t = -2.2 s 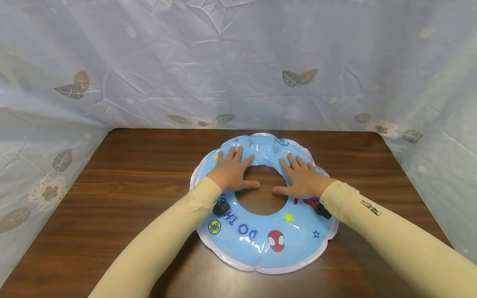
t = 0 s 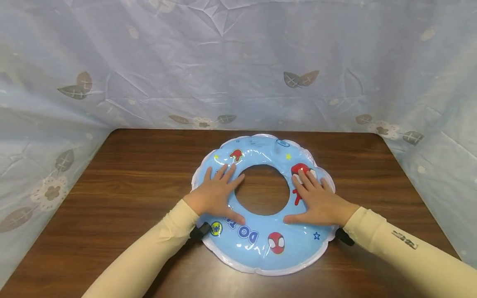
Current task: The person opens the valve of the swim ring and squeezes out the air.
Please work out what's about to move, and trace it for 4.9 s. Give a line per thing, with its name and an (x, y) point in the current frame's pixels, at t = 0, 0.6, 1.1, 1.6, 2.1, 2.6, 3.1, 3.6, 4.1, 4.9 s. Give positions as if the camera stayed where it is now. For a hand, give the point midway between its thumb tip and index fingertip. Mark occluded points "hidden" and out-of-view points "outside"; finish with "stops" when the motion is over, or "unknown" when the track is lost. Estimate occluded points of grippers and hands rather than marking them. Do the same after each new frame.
right hand: (288, 196) (286, 198) (283, 207) (281, 213) (281, 170) unknown

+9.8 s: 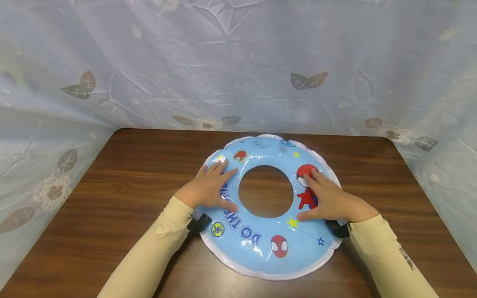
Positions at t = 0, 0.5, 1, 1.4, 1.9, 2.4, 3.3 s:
right hand: (299, 196) (299, 197) (303, 192) (304, 193) (298, 203) (297, 202) (288, 167)

